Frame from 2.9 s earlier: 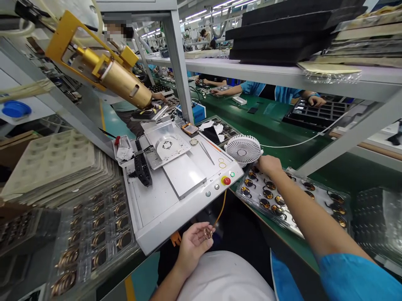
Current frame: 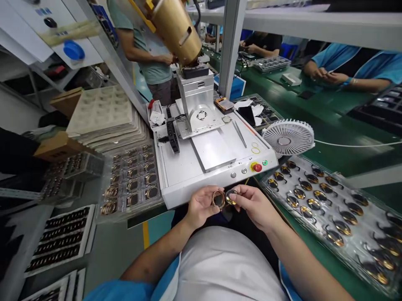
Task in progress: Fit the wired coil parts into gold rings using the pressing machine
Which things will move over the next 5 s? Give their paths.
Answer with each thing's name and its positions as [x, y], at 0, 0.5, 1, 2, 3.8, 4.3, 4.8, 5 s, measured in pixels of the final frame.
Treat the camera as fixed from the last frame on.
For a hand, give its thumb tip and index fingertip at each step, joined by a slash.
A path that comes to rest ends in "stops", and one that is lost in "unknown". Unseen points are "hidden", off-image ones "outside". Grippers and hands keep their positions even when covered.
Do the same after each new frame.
gold ring: [218, 200] [218, 205] [216, 204] [211, 197] [105, 210] hidden hidden hidden
gold ring: hidden hidden hidden hidden [108, 195] [108, 197] [122, 177] [142, 154]
black wired coil: [231, 198] [220, 206] [216, 205] [210, 197] [105, 210] hidden hidden hidden
left hand: [220, 210]/[218, 190] [221, 220]/[217, 194] [219, 217]/[213, 193] [220, 210]/[213, 184] [219, 219]/[218, 217] [118, 200]/[113, 203] [131, 182]/[127, 185] [160, 167]/[145, 150]
right hand: [228, 196]/[233, 200] [216, 206]/[230, 200] [215, 203]/[226, 198] [230, 152]/[238, 159] unknown

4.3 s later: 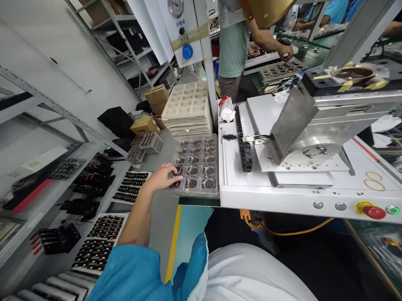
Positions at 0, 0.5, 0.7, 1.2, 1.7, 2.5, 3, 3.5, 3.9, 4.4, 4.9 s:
gold ring: [354, 75] [354, 75] [350, 73] outside [386, 154] [324, 249] [303, 231] [290, 238] [311, 246] [318, 263] [292, 234]
gold ring: [175, 171] [203, 160] [230, 144] [357, 69] [349, 70] [317, 76] [317, 76] hidden hidden hidden hidden
black wired coil: hidden hidden hidden hidden hidden hidden hidden hidden [392, 252] [344, 238] [309, 213]
left hand: [182, 177]/[176, 177] [211, 167]/[203, 168] [245, 163]/[234, 141] [357, 73]/[347, 80] [351, 138]/[363, 77] [311, 250]/[313, 229] [303, 237]/[303, 217] [294, 250]/[290, 228] [316, 264]/[309, 233] [316, 283]/[325, 235] [292, 246]/[297, 208]

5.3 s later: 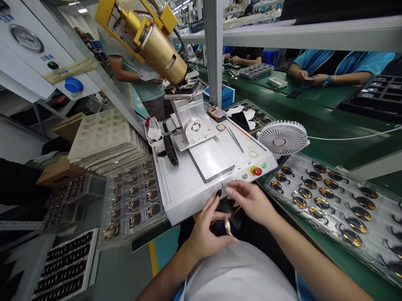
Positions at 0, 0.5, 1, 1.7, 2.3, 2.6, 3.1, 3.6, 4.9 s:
gold ring: [227, 227] [234, 229] [222, 214] [222, 214] [222, 215] [223, 216] [222, 207] [222, 205] [104, 237]
black wired coil: [219, 194] [233, 197] [235, 204] [223, 214] [222, 215] [224, 215] [220, 207] [222, 205] [104, 237]
left hand: [237, 243]/[218, 195] [244, 255]/[233, 206] [229, 232]/[223, 202] [229, 230]/[219, 203] [227, 229]/[218, 203] [229, 228]/[220, 204] [228, 220]/[218, 195] [229, 216]/[215, 189] [212, 224]/[211, 218]
right hand: [226, 185]/[227, 185] [233, 195]/[229, 194] [232, 202]/[238, 206] [222, 216]/[232, 208] [220, 212]/[231, 205] [219, 211]/[231, 216] [229, 158]/[238, 166] [220, 206]/[231, 210] unknown

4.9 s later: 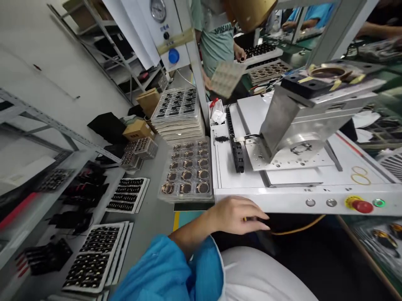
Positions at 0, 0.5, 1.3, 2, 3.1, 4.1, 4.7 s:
gold ring: [327, 73] [327, 73] [330, 70] outside hidden [297, 238] [321, 261]
gold ring: [171, 176] [169, 188] [222, 156] [322, 76] [299, 80] hidden hidden
black wired coil: hidden hidden hidden hidden hidden outside [344, 245]
left hand: [270, 232]/[267, 224] [175, 200]/[168, 196] [231, 157]/[222, 169] [360, 54]/[323, 79] [308, 244]/[305, 227] [302, 249]/[296, 227] [321, 279]/[328, 235]

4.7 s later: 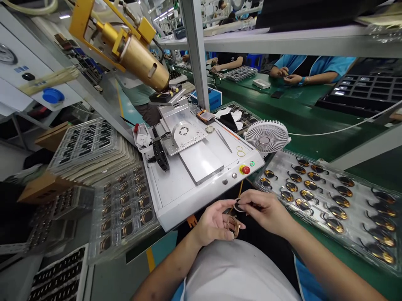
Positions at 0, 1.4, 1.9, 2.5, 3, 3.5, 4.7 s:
gold ring: [233, 226] [227, 228] [226, 225] [217, 215] [215, 217] [215, 219] [212, 208]
black wired coil: [239, 206] [228, 198] [231, 198] [219, 214] [216, 217] [216, 219] [212, 208]
left hand: [233, 240]/[234, 204] [233, 241]/[231, 211] [232, 238]/[228, 200] [220, 229]/[213, 204] [220, 232]/[210, 207] [219, 232]/[210, 209] [221, 220]/[204, 192]
right hand: [242, 204]/[239, 209] [222, 202]/[222, 200] [226, 199]/[226, 200] [217, 215]/[227, 214] [214, 219]/[224, 211] [209, 221]/[222, 214] [212, 206]/[223, 207]

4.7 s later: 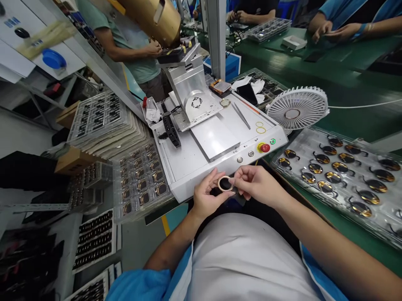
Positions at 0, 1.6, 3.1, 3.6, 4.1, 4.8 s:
gold ring: [225, 183] [119, 212] hidden hidden hidden hidden
gold ring: hidden [188, 60] [188, 60] [188, 60] [188, 60] [195, 24]
gold ring: hidden hidden hidden [152, 156] [148, 145] [189, 65]
black wired coil: [225, 183] [119, 212] hidden hidden hidden hidden
left hand: [233, 195]/[217, 167] [206, 198]/[198, 197] [124, 125]/[122, 119] [150, 154]/[152, 155] [149, 149]/[142, 158] [188, 50]/[181, 67]

